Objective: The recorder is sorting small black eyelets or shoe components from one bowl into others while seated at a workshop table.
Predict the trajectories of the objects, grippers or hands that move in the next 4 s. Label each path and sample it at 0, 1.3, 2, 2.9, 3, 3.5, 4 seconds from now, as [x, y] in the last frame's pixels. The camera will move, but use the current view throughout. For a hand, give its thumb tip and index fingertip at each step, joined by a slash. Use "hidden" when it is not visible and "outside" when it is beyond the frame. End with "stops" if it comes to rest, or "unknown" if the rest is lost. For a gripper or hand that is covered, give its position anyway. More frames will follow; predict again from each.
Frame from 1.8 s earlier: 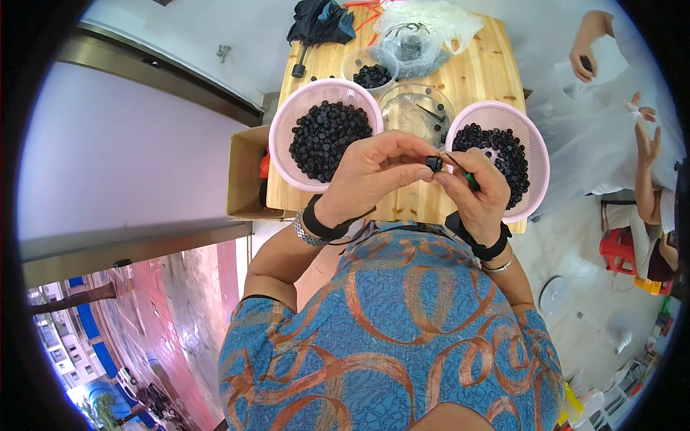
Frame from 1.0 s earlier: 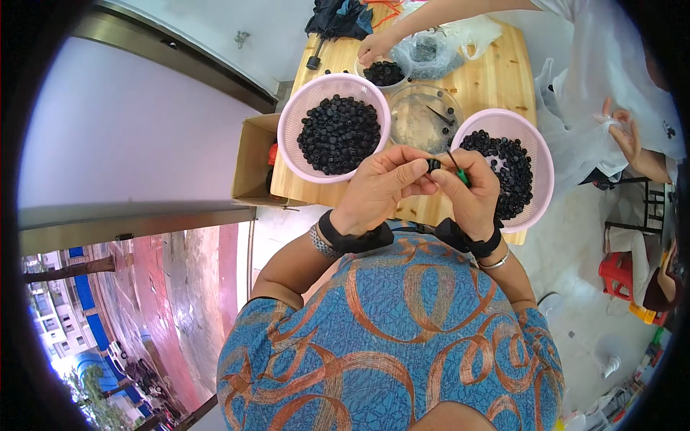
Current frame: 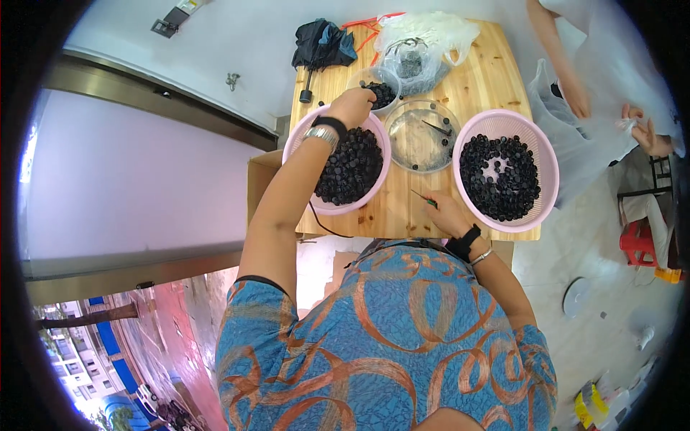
green-handled pick tool: [428, 200] hidden hidden hidden hidden hidden [425, 215]
small black plastic insert: hidden hidden [381, 152] [450, 176] [460, 175] [463, 178] [516, 202]
left hand: [368, 105]/[372, 99] [383, 90]/[384, 87] [370, 159]/[378, 141] [439, 179]/[445, 163] [445, 176]/[452, 162] [452, 183]/[460, 170] [507, 204]/[515, 191]
right hand: [427, 205]/[424, 201] [414, 143]/[416, 146] [418, 133]/[411, 123] [465, 180]/[463, 170] [471, 180]/[470, 161] [513, 191]/[510, 183] [511, 215]/[522, 199]

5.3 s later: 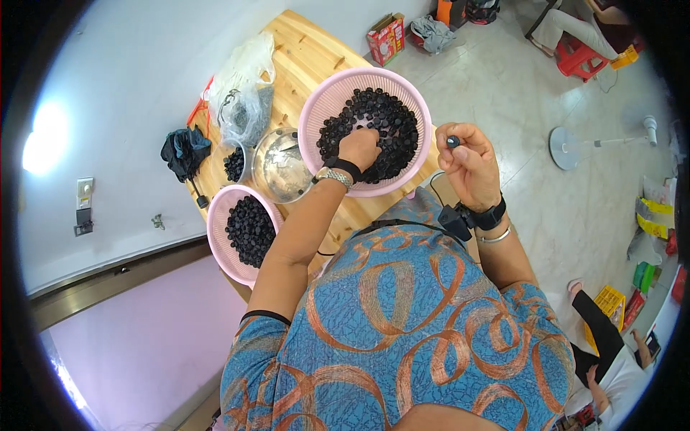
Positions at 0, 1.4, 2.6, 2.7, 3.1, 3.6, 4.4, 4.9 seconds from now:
small black plastic insert: [453, 141] [363, 148] [272, 194] [272, 193] [277, 188] hidden hidden hidden
black plastic cap: hidden [313, 156] [270, 191] [271, 190] [271, 190] [277, 192] [295, 203] [288, 196]
left hand: [378, 149]/[373, 143] [310, 170]/[310, 144] [268, 206]/[264, 181] [271, 204]/[265, 180] [272, 201]/[267, 177] [272, 202]/[274, 177] [285, 209]/[291, 195] [278, 204]/[283, 183]
right hand: [458, 150]/[451, 131] [368, 160]/[361, 140] [282, 200]/[273, 187] [284, 198]/[276, 184] [285, 198]/[282, 184] [286, 201]/[281, 186] [299, 219]/[304, 195] [297, 208]/[299, 183]

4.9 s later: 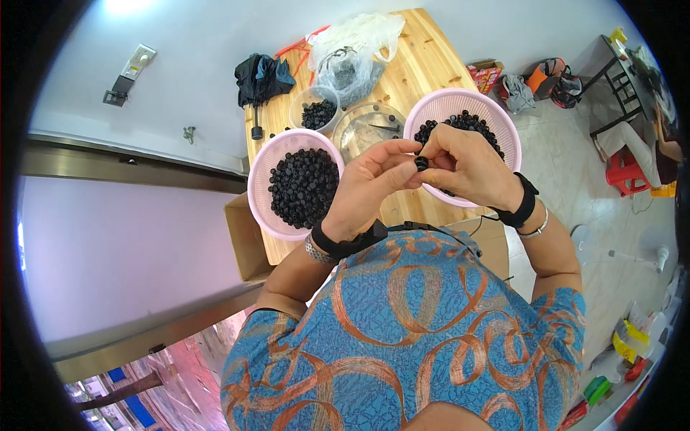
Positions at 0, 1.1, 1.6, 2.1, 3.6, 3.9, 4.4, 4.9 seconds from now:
black plastic cap: [420, 164] [410, 169] [399, 174] hidden hidden hidden hidden hidden
left hand: [410, 165]/[419, 150] [395, 162]/[422, 168] [380, 166]/[413, 167] [303, 171]/[314, 184] [329, 116]/[331, 114] [331, 110]/[330, 106] [393, 134]/[399, 127] [434, 154]/[435, 137]
right hand: [424, 179]/[438, 158] [415, 182]/[417, 161] [406, 185]/[405, 165] [411, 191]/[411, 174] [485, 133]/[487, 128] [477, 132]/[477, 126] [460, 130]/[459, 127] [442, 156]/[445, 149]

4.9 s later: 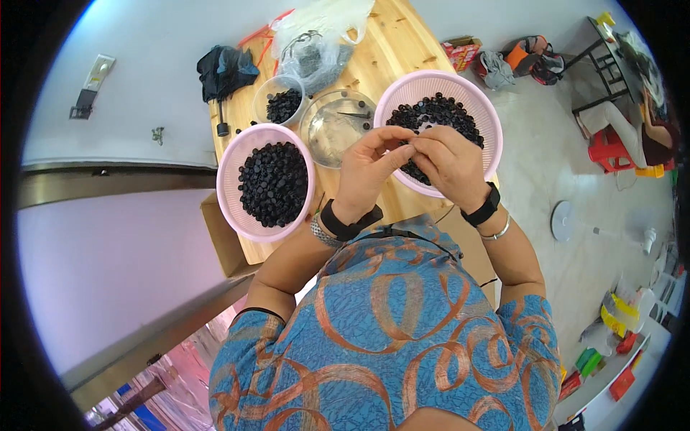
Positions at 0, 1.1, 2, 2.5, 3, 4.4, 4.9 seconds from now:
small black plastic insert: hidden [296, 207] [307, 206] [276, 204] [279, 194] [325, 190] [360, 193]
left hand: [407, 150]/[407, 130] [297, 213]/[293, 202] [306, 212]/[302, 200] [274, 209]/[273, 199] [278, 201]/[274, 188] [325, 197]/[321, 180] [350, 198]/[352, 190]
right hand: [416, 151]/[419, 144] [339, 141]/[341, 142] [338, 152]/[339, 149] [344, 156]/[341, 149] [322, 135]/[322, 136] [347, 192]/[328, 184] [368, 202]/[363, 186]

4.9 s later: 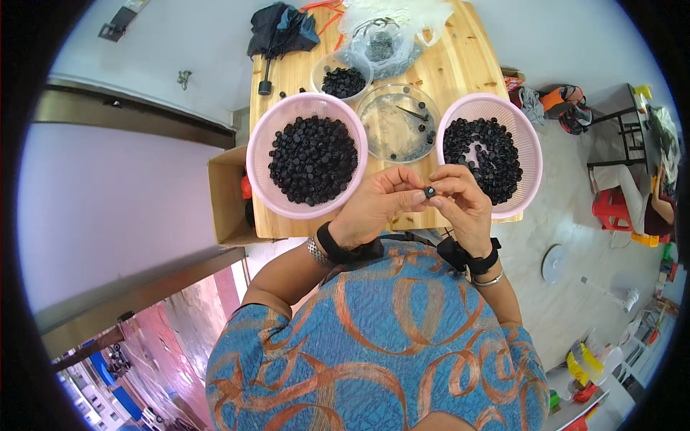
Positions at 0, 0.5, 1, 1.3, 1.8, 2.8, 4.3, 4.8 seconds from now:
small black plastic insert: [429, 192] [496, 199] [551, 206] [557, 211] [547, 195] [478, 150] [522, 155] [527, 163]
left hand: [418, 194]/[421, 186] [457, 185]/[460, 181] [447, 124]/[447, 120] [409, 123]/[411, 115] [417, 117]/[416, 110] [442, 154]/[443, 124] [433, 142]/[439, 122] [430, 143]/[436, 125]
right hand: [433, 202]/[435, 186] [497, 206]/[502, 195] [556, 213]/[553, 199] [560, 219]/[561, 204] [550, 204]/[552, 187] [484, 163]/[483, 140] [527, 167]/[522, 138] [535, 172]/[521, 154]

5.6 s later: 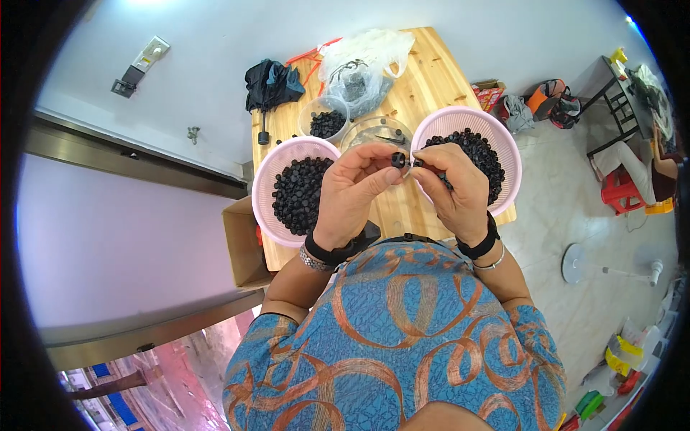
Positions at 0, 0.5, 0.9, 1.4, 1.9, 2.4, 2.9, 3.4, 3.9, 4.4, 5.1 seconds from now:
small black plastic insert: [417, 163] [404, 158] [403, 154] [400, 153] hidden hidden hidden hidden hidden hidden hidden
left hand: [392, 172]/[393, 150] [378, 164]/[380, 143] [379, 161]/[381, 141] [378, 161]/[382, 142] [378, 161]/[384, 144] [381, 161]/[386, 145] [383, 163]/[386, 147] [385, 165]/[395, 151] [382, 163]/[400, 157] [384, 163]/[401, 152] [384, 170]/[392, 148]
right hand: [416, 173]/[423, 156] [406, 169]/[412, 151] [405, 165]/[413, 150] [407, 165]/[413, 152] [407, 164]/[412, 152] [411, 168]/[419, 155] [413, 167]/[418, 154] [413, 170]/[422, 160] [408, 179]/[410, 160] [407, 182]/[400, 159] [412, 175]/[412, 153]

